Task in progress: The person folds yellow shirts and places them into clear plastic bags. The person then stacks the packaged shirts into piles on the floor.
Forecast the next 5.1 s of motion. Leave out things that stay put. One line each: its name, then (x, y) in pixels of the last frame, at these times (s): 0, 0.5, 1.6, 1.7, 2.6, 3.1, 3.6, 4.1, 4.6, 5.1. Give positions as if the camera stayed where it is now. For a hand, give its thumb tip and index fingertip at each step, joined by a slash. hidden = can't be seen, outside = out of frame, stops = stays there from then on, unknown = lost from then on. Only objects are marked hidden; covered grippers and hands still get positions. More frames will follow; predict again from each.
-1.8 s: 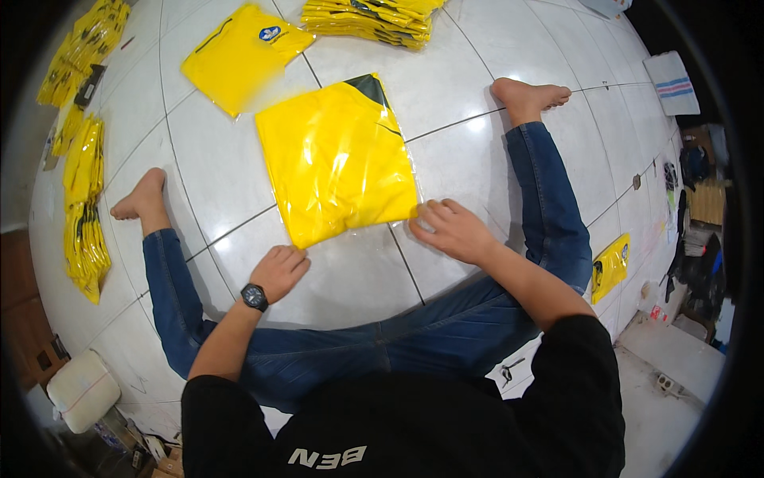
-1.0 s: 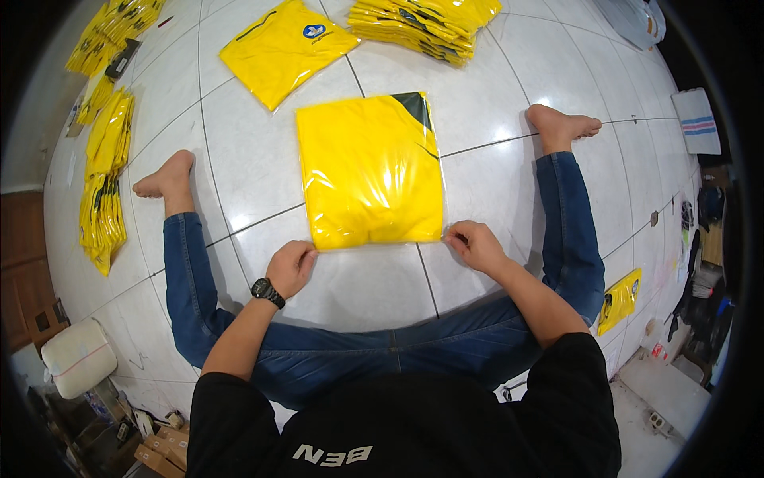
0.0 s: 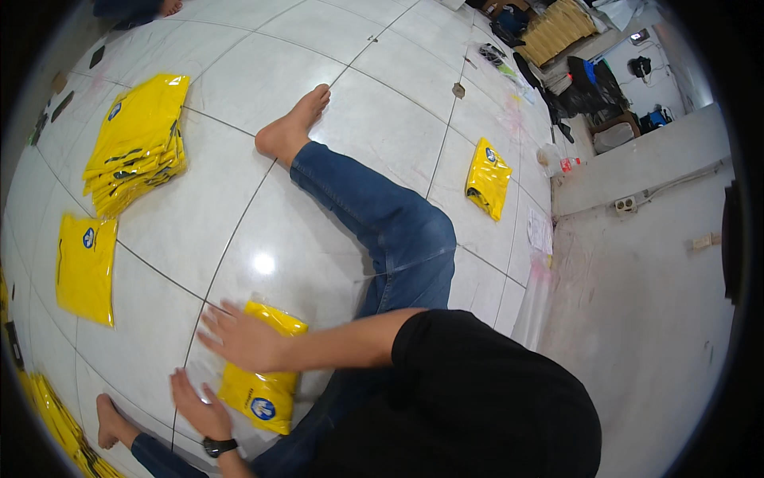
yellow shirt in clear plastic bag: (263, 368) (282, 368) (238, 358) (212, 357) (197, 376) (236, 335) (239, 343) (262, 359) (250, 367) (260, 358)
yellow shirt in clear plastic bag: (487, 178) (487, 178) (488, 177) (493, 179) (212, 319) (230, 327) (234, 338) (261, 358) (254, 364) (265, 357)
left hand: (203, 386)/(181, 370) (255, 377)/(229, 363) (215, 393)/(203, 383) (183, 396)/(174, 386) (178, 391)/(198, 373) (210, 380)/(197, 374) (220, 374)/(204, 366) (246, 355)/(220, 338) (261, 362)/(234, 345) (262, 360)/(234, 341)
right hand: (229, 352)/(207, 329) (265, 387)/(241, 366) (471, 190)/(484, 187) (473, 194)/(484, 192) (300, 351)/(280, 332) (290, 301)/(293, 286) (262, 308)/(254, 289) (290, 338)/(268, 331) (292, 385)/(258, 365) (287, 384)/(261, 347)

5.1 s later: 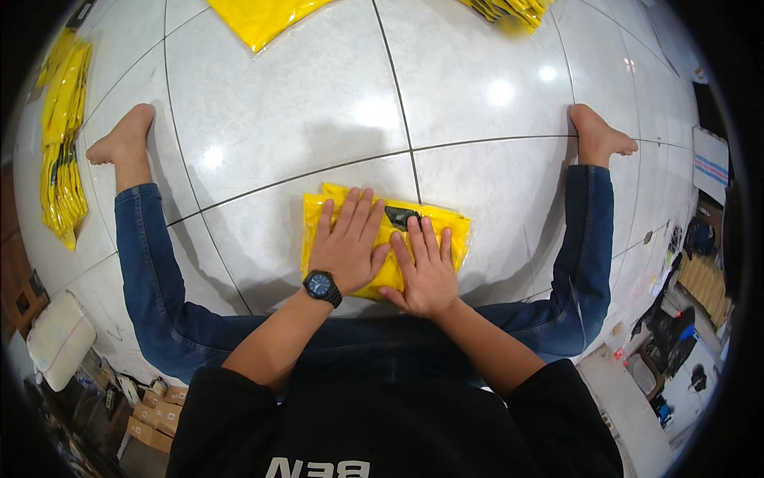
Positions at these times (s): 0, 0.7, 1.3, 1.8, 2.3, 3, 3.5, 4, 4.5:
yellow shirt in clear plastic bag: (384, 243) hidden hidden (378, 160) (614, 281) (621, 111) (686, 212) hidden hidden
yellow shirt in clear plastic bag: (384, 243) hidden hidden (378, 160) (614, 281) (621, 111) (686, 212) hidden hidden
left hand: (383, 245)/(378, 202) (293, 151)/(274, 127) (101, 130)/(84, 151) (86, 113)/(69, 123) outside (320, 477)/(328, 403) (552, 305)/(574, 110) unknown
right hand: (379, 287)/(395, 234) (380, 226)/(394, 180) (381, 234)/(377, 184) (393, 224)/(401, 170) (633, 309)/(640, 268) (621, 109)/(622, 96) (709, 239)/(688, 164) unknown

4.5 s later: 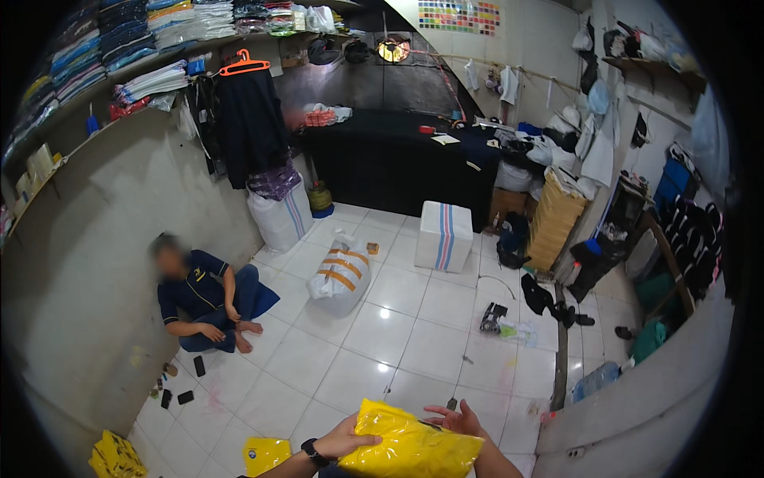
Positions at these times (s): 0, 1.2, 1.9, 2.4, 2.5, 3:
yellow shirt in clear plastic bag: (414, 445) (392, 198) (424, 74) (363, 40) (352, 35) (298, 15)
yellow shirt in clear plastic bag: (414, 445) (392, 198) (424, 74) (363, 40) (352, 35) (298, 15)
left hand: (382, 439)/(385, 417) (375, 190)/(370, 193) (308, 149)/(303, 153) (299, 142)/(290, 145) (299, 142)/(291, 145) (309, 156)/(300, 162)
right hand: (456, 405)/(421, 414) (427, 206)/(419, 208) (432, 88)/(441, 89) (349, 17)/(360, 8) (340, 13)/(352, 4) (324, 15)/(326, 9)

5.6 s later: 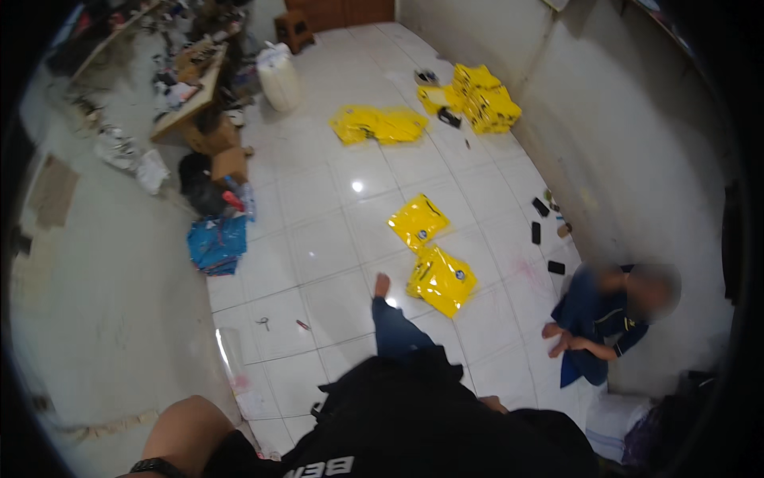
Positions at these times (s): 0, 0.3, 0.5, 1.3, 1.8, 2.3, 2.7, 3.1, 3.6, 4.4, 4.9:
tall stack of bagged yellow shirts: (356, 124) (356, 124) (356, 124) (356, 124) (358, 121) (360, 108) stops
loose pile of bagged yellow shirts: (400, 124) (400, 124) (400, 124) (400, 124) (400, 124) (400, 124) (401, 129) (409, 139) (406, 131) (416, 143) (416, 143)
right hand: (475, 400)/(477, 400) (451, 271)/(452, 271) (449, 181)/(452, 179) (395, 214)/(400, 221) (396, 186)/(404, 178) (418, 189)/(426, 182) (417, 176)/(423, 175) (425, 165)/(430, 160) (400, 133)/(401, 128) (435, 167)/(437, 171) (378, 113)/(390, 107)

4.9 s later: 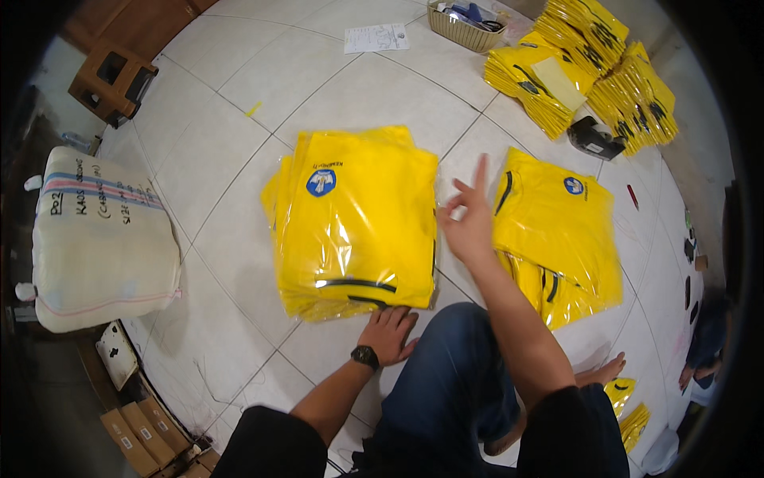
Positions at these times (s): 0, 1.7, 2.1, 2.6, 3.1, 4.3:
loose pile of bagged yellow shirts: (557, 249) (557, 249) (557, 249) (544, 249) (535, 205) (524, 203)
yellow shirt in clear plastic bag: (555, 217) (555, 217) (555, 217) (547, 214) (494, 153) (542, 172)
right hand: (443, 215)/(470, 170) (453, 95)/(467, 89) (500, 170)/(525, 157) (597, 263)/(595, 262) (465, 206)/(460, 180) (530, 231)/(534, 206)

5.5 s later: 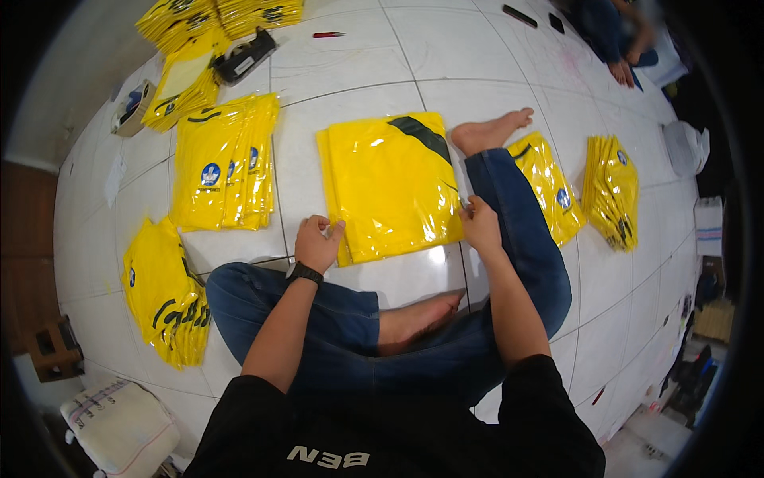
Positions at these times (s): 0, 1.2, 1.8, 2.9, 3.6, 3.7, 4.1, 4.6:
yellow shirt in clear plastic bag: (394, 185) (374, 172) (374, 172) (374, 172) hidden hidden hidden hidden
yellow shirt in clear plastic bag: (208, 167) (211, 163) (218, 160) (399, 269) (390, 185) stops
left hand: (342, 224)/(329, 226) (239, 165)/(226, 160) (242, 163)/(231, 157) (289, 233)/(310, 224) (332, 213)/(329, 211) (331, 211)/(327, 211) (322, 211)/(319, 212) (320, 220)/(315, 218)
right hand: (461, 209)/(467, 197) (456, 202)/(462, 193) (454, 202)/(457, 194) (448, 243)/(452, 210) (446, 201)/(456, 191) (447, 196)/(455, 190) (446, 194)/(450, 192) (444, 204)/(448, 194)

